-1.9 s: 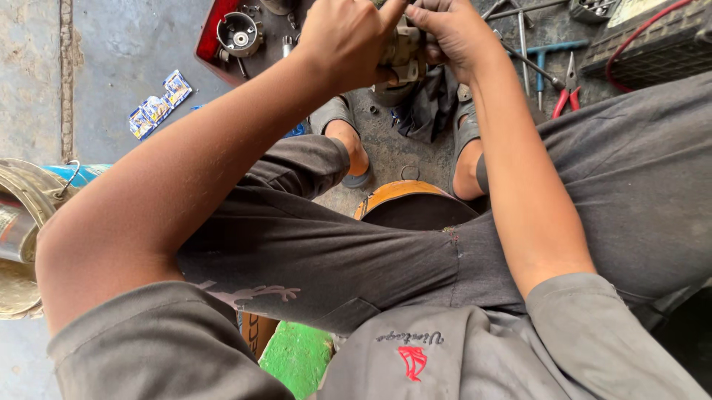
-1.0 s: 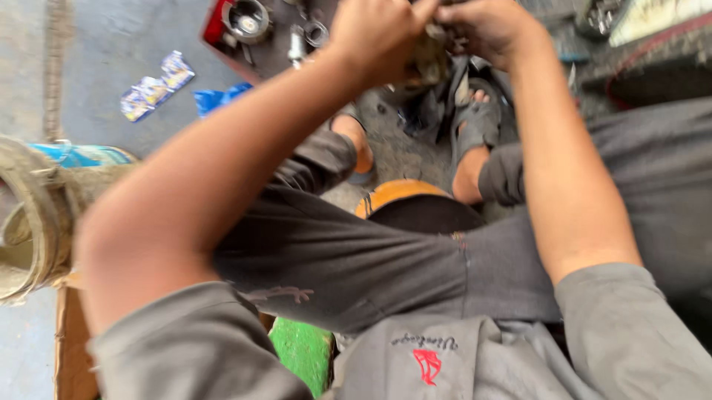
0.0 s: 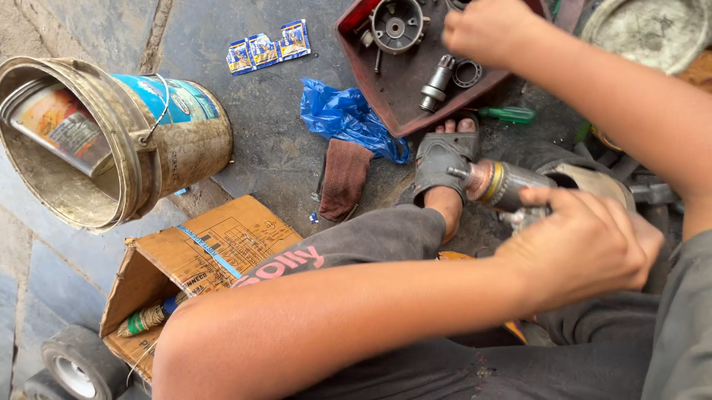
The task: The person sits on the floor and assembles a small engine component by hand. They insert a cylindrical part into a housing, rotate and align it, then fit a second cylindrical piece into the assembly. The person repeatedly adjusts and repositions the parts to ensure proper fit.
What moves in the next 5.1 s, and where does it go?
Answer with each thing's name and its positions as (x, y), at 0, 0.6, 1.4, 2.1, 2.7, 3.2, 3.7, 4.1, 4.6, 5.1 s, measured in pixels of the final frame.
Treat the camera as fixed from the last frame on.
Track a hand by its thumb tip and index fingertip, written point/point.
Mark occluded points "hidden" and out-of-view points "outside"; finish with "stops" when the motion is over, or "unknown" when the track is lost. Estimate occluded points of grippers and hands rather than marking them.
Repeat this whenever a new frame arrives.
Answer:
starter motor assembly with armature and solenoid: (523, 191) (515, 186) (505, 184) (566, 202) (570, 180) (572, 178) (584, 177) (587, 177) (573, 174) (574, 172)
left hand: (618, 230)/(598, 211) (613, 224)/(592, 211) (585, 220)/(582, 208) (538, 208)/(565, 165) (540, 214)/(570, 151) (540, 207)/(575, 151) (547, 201)/(583, 144) (550, 204)/(585, 146) (545, 200)/(578, 146) (540, 198)/(578, 140)
right hand: (464, 44)/(461, 38) (448, 48)/(457, 45) (552, 27)/(547, 19) (647, 218)/(648, 200) (588, 188)/(580, 184) (593, 193)/(592, 188) (604, 189)/(581, 189) (602, 181)/(582, 185) (596, 181)/(579, 175) (593, 181)/(570, 182)

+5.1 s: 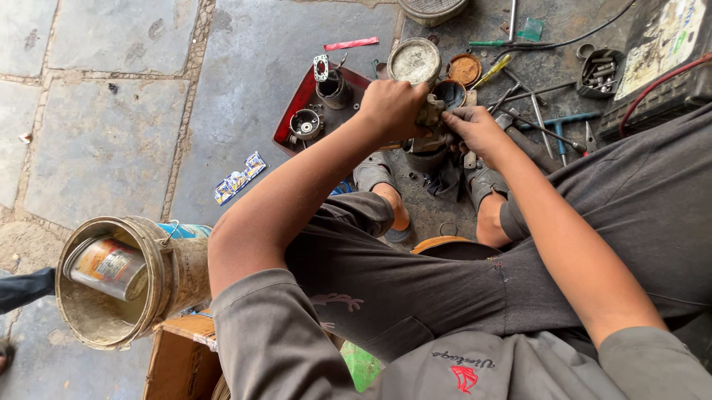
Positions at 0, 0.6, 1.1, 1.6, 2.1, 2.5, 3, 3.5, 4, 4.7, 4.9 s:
right hand: (443, 115)/(439, 127) (444, 121)/(452, 115) (448, 124)/(451, 115) (445, 118)/(446, 116) (447, 113)/(448, 117) (443, 121)/(443, 124) (443, 119)/(445, 124) (444, 117)/(445, 124) (443, 116)/(444, 124) (442, 121)/(437, 125) (442, 115)/(437, 127)

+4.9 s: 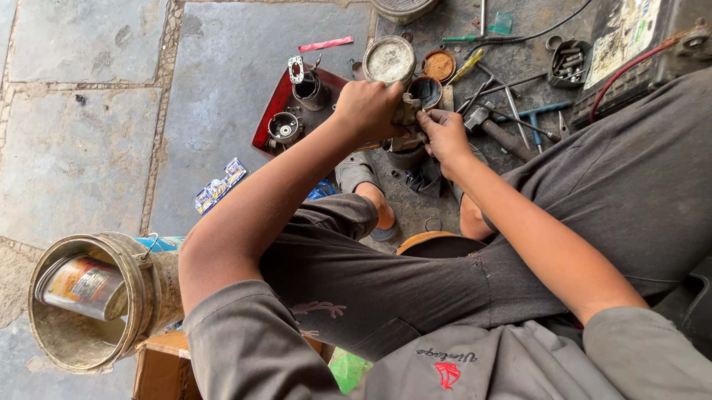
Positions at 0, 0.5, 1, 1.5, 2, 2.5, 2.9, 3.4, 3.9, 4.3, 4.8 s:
left hand: (405, 139)/(388, 98) (406, 142)/(390, 101) (404, 139)/(390, 97) (404, 137)/(386, 98) (401, 137)/(384, 99) (398, 134)/(379, 95) (398, 136)/(379, 98) (402, 137)/(391, 82) (401, 139)/(394, 77) (403, 142)/(395, 74) (402, 138)/(392, 72)

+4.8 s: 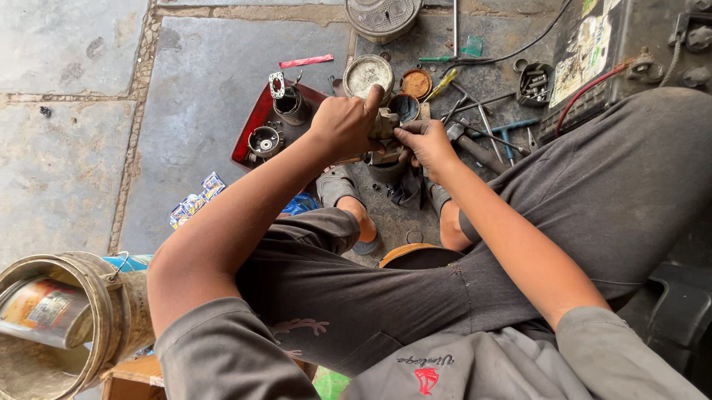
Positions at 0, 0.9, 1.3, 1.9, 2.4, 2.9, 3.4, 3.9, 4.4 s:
starter motor assembly with armature and solenoid: (383, 129) (377, 134) (350, 152) (363, 137) (400, 121) stops
left hand: (382, 155)/(371, 91) (371, 154)/(371, 90) (315, 189)/(320, 142) (347, 173)/(341, 137) (372, 138)/(372, 119) (370, 144)/(369, 118) (381, 148)/(376, 113) (392, 142)/(378, 116) (389, 140)/(371, 117)
right hand: (397, 130)/(393, 134) (375, 159)/(378, 96) (377, 158)/(353, 129) (385, 144)/(374, 109) (408, 138)/(412, 99) (400, 145)/(408, 100) (399, 142)/(410, 104) (398, 137)/(420, 95) (399, 135)/(424, 96)

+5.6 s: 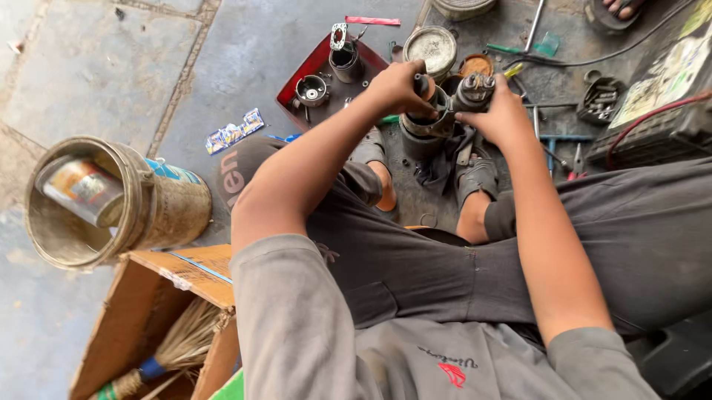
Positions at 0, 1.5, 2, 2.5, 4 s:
cylindrical motor casing with brush holder: (346, 61) (346, 61) (346, 61) (346, 61) (273, 81)
left hand: (432, 115)/(420, 76) (369, 98)/(361, 43) unknown
right hand: (456, 118)/(495, 75) (482, 133)/(513, 83) (442, 200)/(446, 157) (454, 207)/(461, 169) (549, 142)/(556, 130)

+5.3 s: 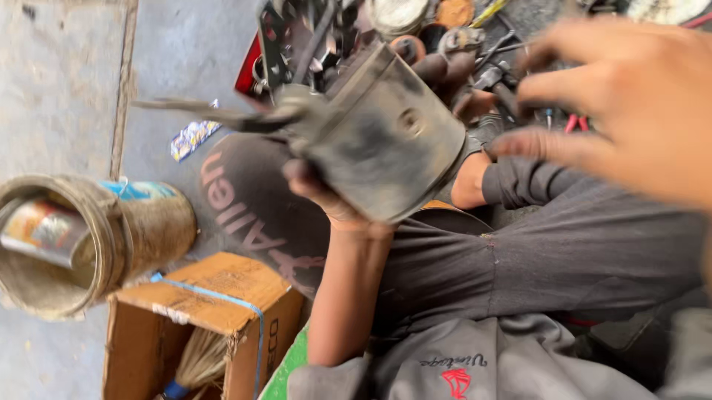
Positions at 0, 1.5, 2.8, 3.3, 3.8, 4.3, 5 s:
cylindrical motor casing with brush holder: (373, 133) (429, 77) (396, 56) (426, 82) (456, 78) (509, 71) (509, 104)
dark cloth rag: hidden (499, 107) (431, 112) (540, 48) (497, 60) (508, 145) (589, 44)
left hand: (310, 173)/(353, 108) (454, 96)/(437, 60) (394, 67)/(406, 46) (386, 87)/(424, 49) (464, 120)/(444, 42) (506, 86)/(477, 39) (521, 157)/(498, 58)
right hand: (487, 160)/(508, 105) (494, 123)/(509, 60) (430, 141)/(428, 103) (576, 24)/outside (446, 154)/(460, 86) (516, 103)/(518, 64) (622, 35)/(521, 29)

